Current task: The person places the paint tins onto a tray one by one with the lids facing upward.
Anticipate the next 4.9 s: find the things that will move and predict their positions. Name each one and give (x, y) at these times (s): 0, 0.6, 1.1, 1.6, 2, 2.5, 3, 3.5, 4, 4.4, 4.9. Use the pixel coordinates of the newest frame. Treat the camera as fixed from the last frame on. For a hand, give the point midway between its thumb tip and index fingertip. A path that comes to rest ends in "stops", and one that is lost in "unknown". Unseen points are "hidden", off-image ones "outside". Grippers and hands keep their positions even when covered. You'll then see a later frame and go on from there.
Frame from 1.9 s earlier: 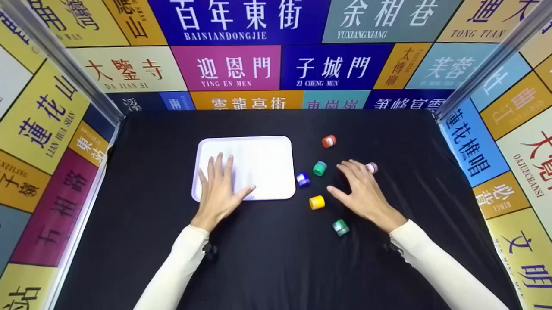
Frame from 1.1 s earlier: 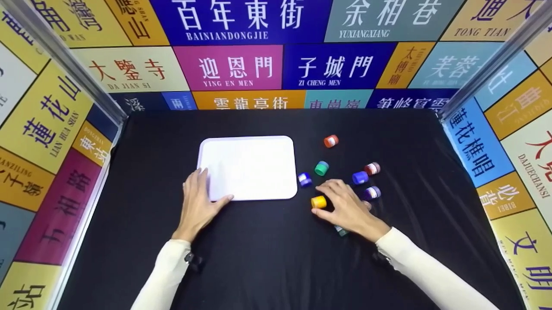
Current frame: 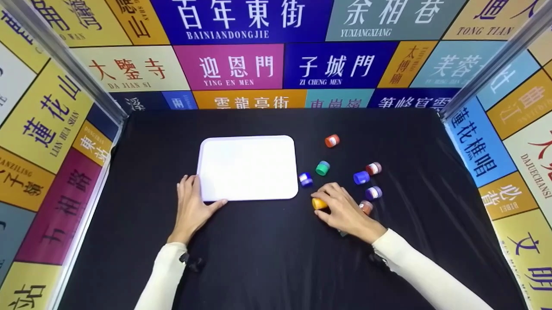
yellow paint tin: (319, 203) (319, 200) (309, 194) (290, 189) (279, 188) (265, 187) (251, 188) (239, 188) (230, 186) stops
right hand: (318, 200) (319, 196) (310, 191) (292, 188) (281, 186) (266, 185) (252, 186) (241, 186) (234, 184) (235, 183) (251, 177)

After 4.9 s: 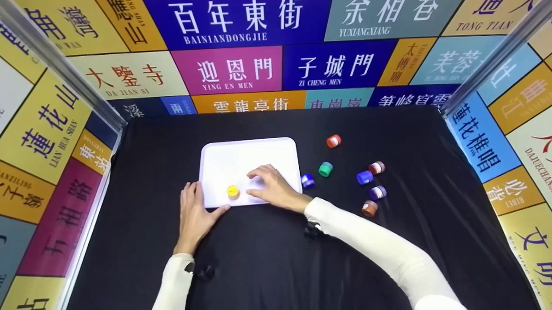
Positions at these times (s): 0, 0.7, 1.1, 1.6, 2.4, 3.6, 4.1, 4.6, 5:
dark blue paint tin: (307, 181) (307, 181) (307, 181) (308, 180) (309, 179) (307, 183) (296, 182) (286, 178) (276, 182)
right hand: (253, 181) (285, 170) (304, 172) (313, 178) (313, 177) (309, 178) (300, 178) (289, 175) (280, 179)

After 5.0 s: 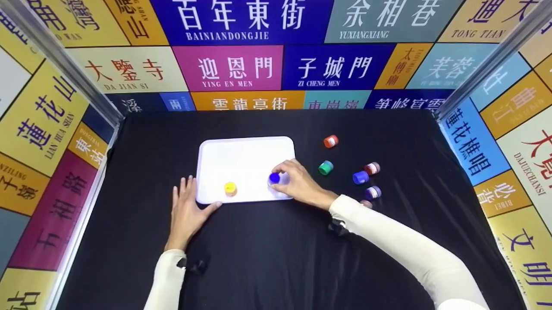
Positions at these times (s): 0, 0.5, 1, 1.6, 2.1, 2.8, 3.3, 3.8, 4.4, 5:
dark blue paint tin: (273, 179) (261, 185) (253, 188) stops
right hand: (277, 177) (264, 182) (256, 185) (263, 182) (279, 173) (305, 165) (320, 165) (325, 166) (330, 165) (330, 165)

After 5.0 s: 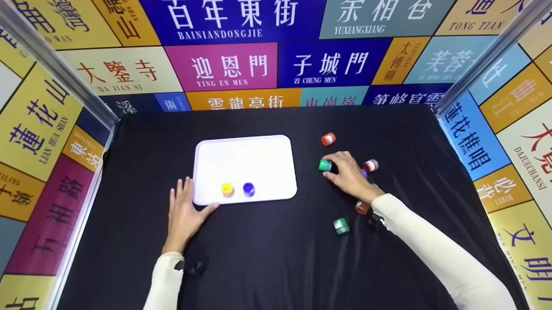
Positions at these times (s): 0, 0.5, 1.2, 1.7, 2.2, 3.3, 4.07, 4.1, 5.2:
light green paint tin: (325, 164) (323, 165) (309, 172) (299, 175) (288, 177) (268, 188) stops
right hand: (328, 163) (328, 163) (313, 169) (302, 172) (292, 174) (271, 185) (275, 184) (276, 184) (310, 206)

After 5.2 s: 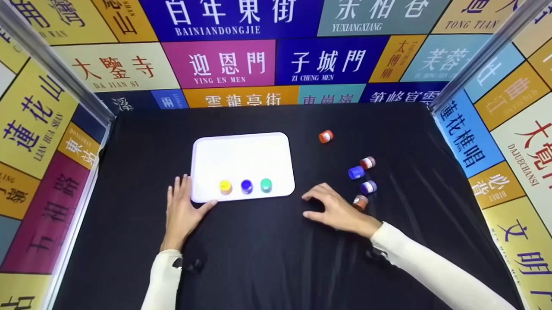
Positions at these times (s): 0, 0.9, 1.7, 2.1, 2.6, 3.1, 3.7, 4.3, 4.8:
dark green paint tin: (338, 223) (338, 223) (339, 222) (338, 221) (331, 212) (315, 200) (296, 184) (275, 169) (260, 166)
right hand: (308, 203) (329, 216) (336, 219) (338, 220) (333, 210) (319, 198) (299, 183) (279, 168) (266, 164)

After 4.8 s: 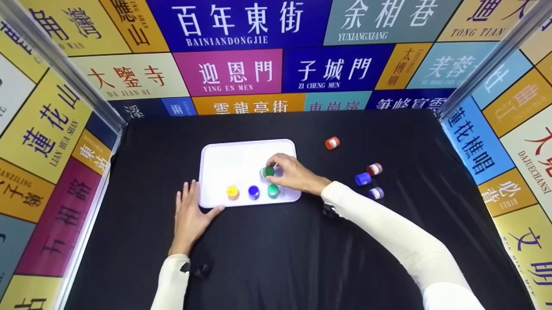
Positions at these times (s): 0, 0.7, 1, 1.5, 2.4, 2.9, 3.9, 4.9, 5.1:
dark green paint tin: (267, 172) (246, 177) (240, 179) stops
right hand: (273, 170) (249, 173) (242, 176) (244, 174) (286, 166) (309, 172) (359, 163) (379, 169) (382, 169)

